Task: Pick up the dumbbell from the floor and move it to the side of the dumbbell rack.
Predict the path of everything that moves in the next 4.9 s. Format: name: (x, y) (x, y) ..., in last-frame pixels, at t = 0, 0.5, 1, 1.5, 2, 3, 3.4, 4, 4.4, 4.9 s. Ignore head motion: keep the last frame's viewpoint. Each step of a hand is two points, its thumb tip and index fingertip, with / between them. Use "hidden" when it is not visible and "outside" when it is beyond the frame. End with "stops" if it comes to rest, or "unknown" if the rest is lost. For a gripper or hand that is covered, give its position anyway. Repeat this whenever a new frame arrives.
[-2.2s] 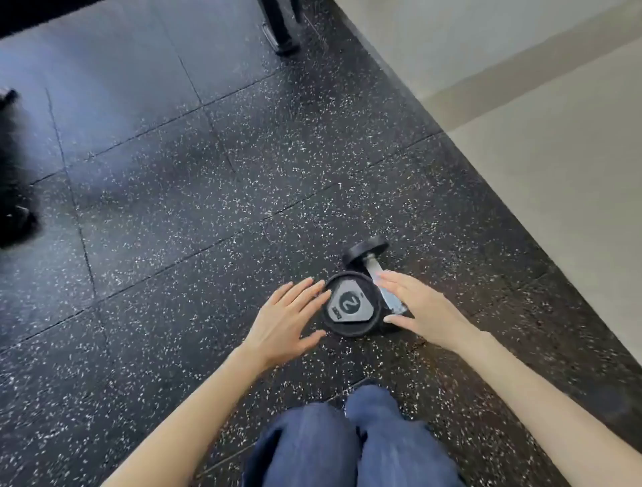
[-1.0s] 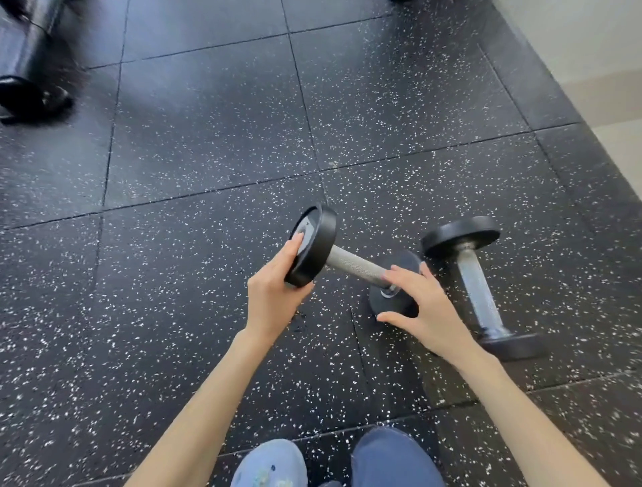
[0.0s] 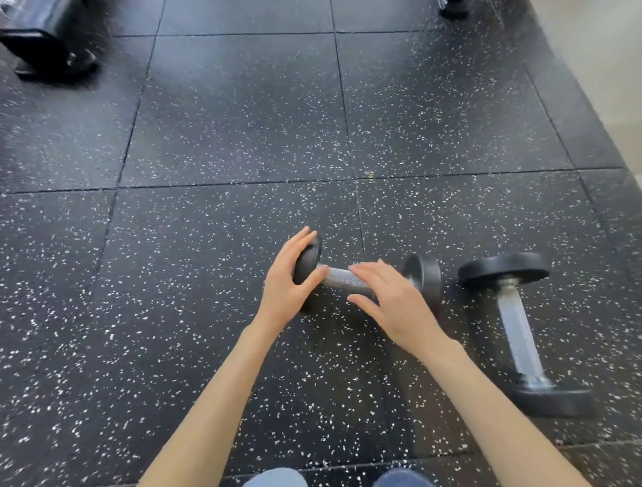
small black dumbbell with chrome handle: (363, 282) (362, 300) (356, 349) (356, 347) (352, 350) (383, 359) hidden hidden hidden hidden
left hand: (325, 266)/(316, 232) (323, 272)/(322, 237) (339, 295)/(345, 268) (337, 291)/(344, 267) (327, 296)/(336, 271) (256, 307)/(259, 282) unknown
right hand: (351, 295)/(354, 268) (330, 289)/(346, 285) (332, 325)/(338, 308) (325, 322)/(334, 308) (332, 334)/(333, 315) (349, 326)/(363, 321) unknown

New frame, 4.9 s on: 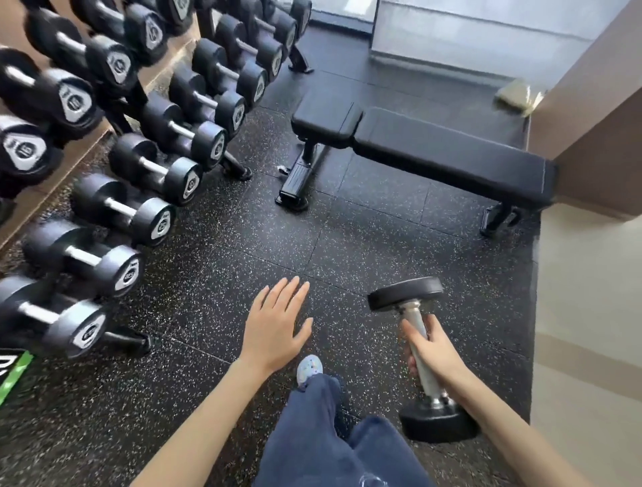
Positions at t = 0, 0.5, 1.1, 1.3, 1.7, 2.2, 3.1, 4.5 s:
small black dumbbell with chrome handle: (422, 355) (462, 323) (560, 243) (569, 216) (590, 162) outside outside outside
left hand: (308, 318)/(303, 287) (377, 277)/(381, 250) (472, 217)/(472, 201) (484, 193)/(482, 181) (524, 124)/(520, 117) (596, 112)/(584, 108) (621, 76)/(607, 71) outside/(620, 39)
right hand: (398, 323)/(407, 323) (444, 291)/(453, 297) (544, 215)/(549, 221) (554, 190)/(559, 196) (577, 139)/(579, 147) (636, 124)/(641, 125) outside (640, 15)/outside

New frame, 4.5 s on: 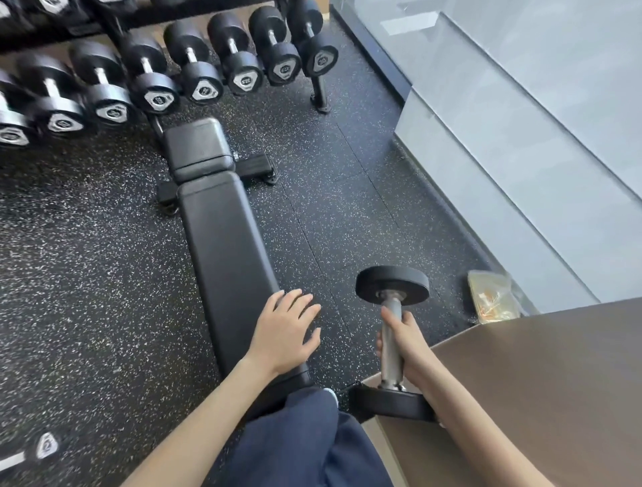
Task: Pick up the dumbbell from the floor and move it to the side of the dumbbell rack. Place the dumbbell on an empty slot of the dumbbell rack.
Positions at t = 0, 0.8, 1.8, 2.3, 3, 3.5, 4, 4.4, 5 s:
small black dumbbell with chrome handle: (392, 341) (376, 270) (369, 65) (385, 7) outside outside outside outside outside
left hand: (315, 329)/(312, 313) (299, 261)/(297, 251) (308, 77)/(305, 78) (333, 14)/(330, 16) outside outside outside outside outside
right hand: (379, 310)/(386, 316) (367, 243)/(374, 250) (359, 52)/(364, 61) (372, 0)/(378, 7) outside outside outside outside outside

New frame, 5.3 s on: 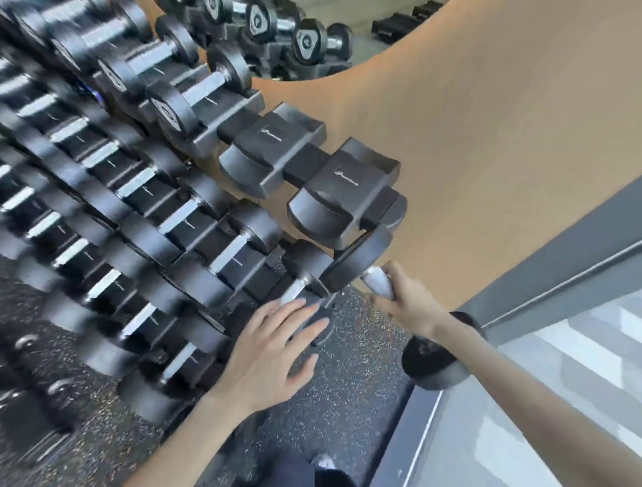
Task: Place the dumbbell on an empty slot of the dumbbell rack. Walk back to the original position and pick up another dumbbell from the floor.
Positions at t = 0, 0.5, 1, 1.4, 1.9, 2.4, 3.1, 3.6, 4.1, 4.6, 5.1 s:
small black dumbbell with chrome handle: (399, 304) (399, 180) (345, 127) (305, 113) (270, 118) (269, 120) (277, 118) (277, 118) hidden hidden hidden
left hand: (315, 351)/(322, 322) (347, 263)/(348, 238) (321, 195)/(313, 178) (311, 184)/(292, 176) (298, 193)/(281, 192) (301, 192)/(290, 195) (327, 210)/(310, 210) (367, 281)/(343, 290) (339, 433)/(311, 459) outside outside
right hand: (364, 296)/(379, 281) (367, 197)/(366, 175) (324, 153)/(318, 133) (293, 142)/(280, 124) (262, 145)/(250, 133) (257, 145)/(249, 132) (338, 193)/(322, 191) (370, 268)/(344, 263) (321, 371)/(282, 369) outside outside

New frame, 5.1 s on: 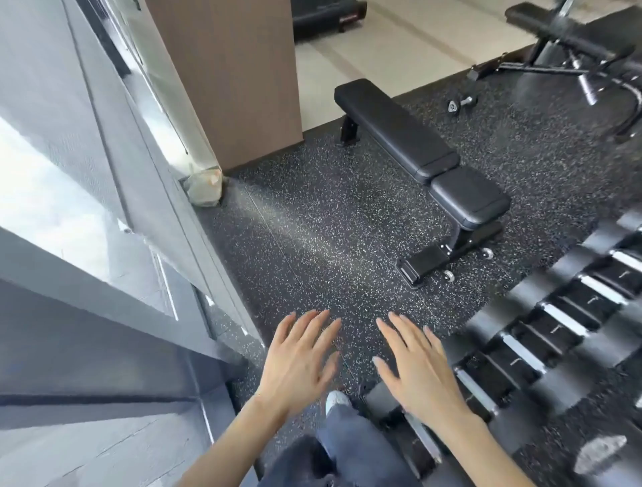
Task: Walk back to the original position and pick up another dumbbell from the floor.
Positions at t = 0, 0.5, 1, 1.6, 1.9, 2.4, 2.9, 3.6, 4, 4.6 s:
left hand: (335, 353)/(334, 326) (306, 237)/(307, 228) (316, 182)/(322, 175) (433, 165)/(436, 157) (475, 159)/(477, 149) (516, 118)/(515, 115) (532, 121)/(536, 111) (638, 93)/(631, 92) (638, 83)/(625, 85) (615, 63)/(604, 66)
right hand: (374, 354)/(379, 314) (343, 259)/(344, 231) (357, 201)/(364, 180) (465, 177)/(478, 160) (514, 176)/(526, 157) (558, 137)/(567, 119) (572, 124)/(574, 121) outside outside outside

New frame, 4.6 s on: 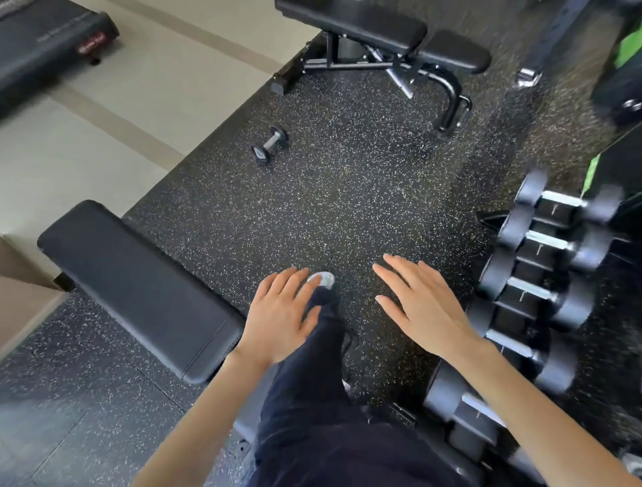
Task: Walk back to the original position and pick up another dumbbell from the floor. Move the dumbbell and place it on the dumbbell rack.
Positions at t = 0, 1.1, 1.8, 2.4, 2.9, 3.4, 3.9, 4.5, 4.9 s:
small black dumbbell with chrome handle: (270, 145) (270, 145) (270, 145) (270, 145) (270, 145) (270, 145) (271, 142) (267, 140) (261, 121)
left hand: (316, 306)/(312, 284) (290, 72)/(285, 66) (289, 24)/(280, 28) (239, 17)/(231, 19) (243, 64)/(236, 72) (253, 132)/(245, 136) (262, 151)/(257, 155) (263, 157)/(258, 161) (251, 133)/(246, 141)
right hand: (380, 295)/(380, 265) (337, 44)/(333, 33) (321, 6)/(312, 0) outside (255, 53)/(246, 54) (264, 132)/(257, 130) (266, 148)/(262, 146) (262, 148)/(264, 143) (256, 130)/(257, 127)

